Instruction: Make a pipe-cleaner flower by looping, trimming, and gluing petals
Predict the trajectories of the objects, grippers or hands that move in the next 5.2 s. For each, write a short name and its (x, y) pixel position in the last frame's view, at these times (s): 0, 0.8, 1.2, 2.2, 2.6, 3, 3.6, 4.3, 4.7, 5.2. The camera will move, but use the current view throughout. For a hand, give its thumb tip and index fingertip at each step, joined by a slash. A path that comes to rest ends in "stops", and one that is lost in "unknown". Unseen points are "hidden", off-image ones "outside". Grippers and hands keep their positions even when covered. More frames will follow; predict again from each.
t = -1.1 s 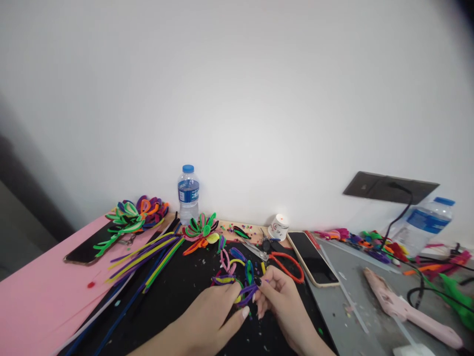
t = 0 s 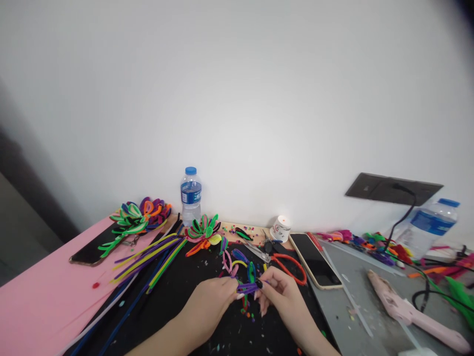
purple and yellow pipe-cleaner petal: (247, 288) (250, 289) (251, 290) (248, 281) (243, 279) (251, 311) (254, 313) (249, 309) (255, 310) (251, 305)
left hand: (237, 292)/(234, 301) (237, 291)/(234, 302) (238, 294)/(240, 302) (235, 281)/(231, 299) (236, 273)/(230, 294) (245, 296)/(235, 319) (248, 307)/(240, 330) (249, 308)/(240, 330) (252, 305)/(250, 328) (246, 301)/(239, 321)
right hand: (258, 280)/(262, 286) (263, 277)/(264, 286) (262, 276)/(262, 287) (260, 275)/(263, 290) (260, 289)/(260, 303) (252, 307)/(247, 299) (249, 311)/(253, 320) (248, 308)/(256, 325) (248, 293)/(257, 316) (250, 310)/(245, 293)

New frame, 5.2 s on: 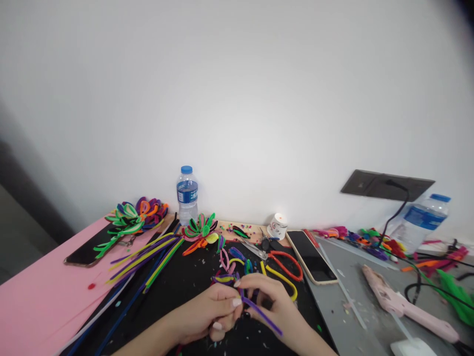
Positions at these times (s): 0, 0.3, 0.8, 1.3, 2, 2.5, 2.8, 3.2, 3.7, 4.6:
purple and yellow pipe-cleaner petal: (247, 302) (249, 311) (250, 297) (241, 301) (234, 284) (237, 286) (236, 306) (241, 320) (232, 283) (240, 283)
left hand: (242, 298)/(235, 318) (244, 307)/(237, 330) (246, 307)/(244, 330) (249, 307)/(244, 312) (238, 277)/(238, 286) (232, 278)/(240, 281) (242, 299)/(238, 294) (248, 318)/(241, 323) (234, 274)/(228, 287) (237, 281)/(231, 288)
right hand: (246, 307)/(241, 290) (249, 305)/(250, 311) (244, 301)/(254, 315) (247, 296)/(258, 302) (242, 293)/(250, 310) (251, 281)/(258, 299) (249, 286)/(259, 300) (247, 295)/(256, 310) (236, 329)/(245, 313) (256, 279)/(260, 293)

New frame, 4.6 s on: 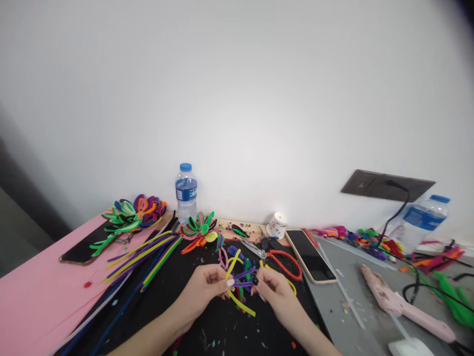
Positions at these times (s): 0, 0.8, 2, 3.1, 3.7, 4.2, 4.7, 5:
purple and yellow pipe-cleaner petal: (238, 282) (238, 273) (242, 289) (246, 285) (247, 287) (241, 294) (241, 287) (245, 289)
left hand: (236, 280)/(230, 287) (233, 274)/(232, 276) (244, 303)/(239, 334) (239, 286)/(242, 305) (241, 289)/(245, 300) (238, 284)/(236, 300) (241, 292)/(244, 285) (242, 291)/(249, 288)
right hand: (255, 278)/(259, 293) (246, 289)/(253, 293) (243, 294)/(245, 305) (254, 276)/(258, 287) (255, 275)/(261, 288) (248, 285)/(254, 298) (252, 279)/(256, 292) (255, 276)/(260, 290)

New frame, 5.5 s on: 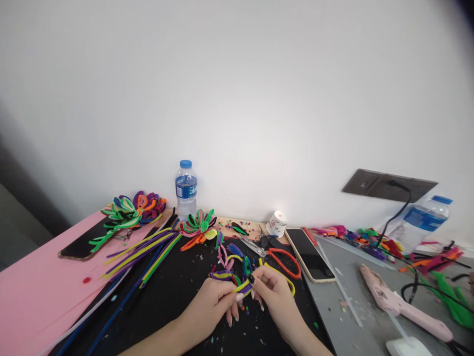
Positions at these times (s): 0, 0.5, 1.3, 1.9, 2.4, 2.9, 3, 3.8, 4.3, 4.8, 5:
purple and yellow pipe-cleaner petal: (245, 287) (248, 284) (247, 278) (246, 280) (245, 287) (245, 308) (245, 308) (243, 282) (243, 290) (242, 292) (242, 294)
left hand: (243, 291)/(241, 315) (238, 283)/(240, 297) (243, 293)/(239, 305) (242, 292)/(233, 304) (243, 307)/(237, 318) (240, 324)/(226, 339) (242, 321)/(228, 337) (236, 288)/(244, 281) (242, 289)/(239, 311) (236, 284)/(232, 312) (236, 285)/(231, 312)
right hand: (250, 277)/(252, 288) (257, 270)/(261, 279) (243, 287)/(248, 293) (245, 285)/(251, 294) (245, 290)/(250, 295) (246, 292)/(248, 295) (247, 288)/(250, 293) (255, 271)/(258, 284) (251, 277)/(255, 290) stops

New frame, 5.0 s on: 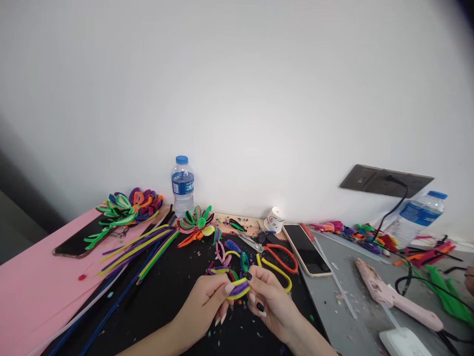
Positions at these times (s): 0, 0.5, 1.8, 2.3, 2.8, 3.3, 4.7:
purple and yellow pipe-cleaner petal: (238, 289) (239, 279) (235, 290) (242, 296) (239, 300) (241, 300) (232, 303)
left hand: (233, 280)/(228, 306) (238, 277)/(236, 282) (243, 294)/(244, 303) (245, 303)/(246, 326) (245, 305)/(241, 336) (244, 307)/(239, 337) (242, 302)/(234, 316)
right hand: (249, 273)/(256, 284) (251, 267)/(255, 279) (244, 277)/(250, 287) (245, 283)/(250, 290) (239, 292)/(246, 298) (244, 287)/(250, 293) (245, 295)/(244, 299)

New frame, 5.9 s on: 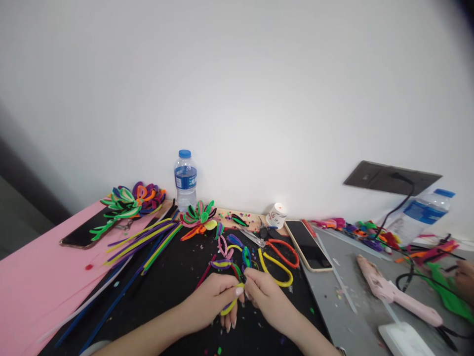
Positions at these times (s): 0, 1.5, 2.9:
purple and yellow pipe-cleaner petal: (233, 300) (228, 251) (223, 250)
scissors with red and yellow handles: (270, 251) (265, 257) (254, 281)
left hand: (245, 287)/(242, 303) (221, 255)/(221, 273) (216, 253)/(220, 253)
right hand: (244, 278)/(250, 295) (269, 268)/(270, 264) (252, 286)/(261, 295)

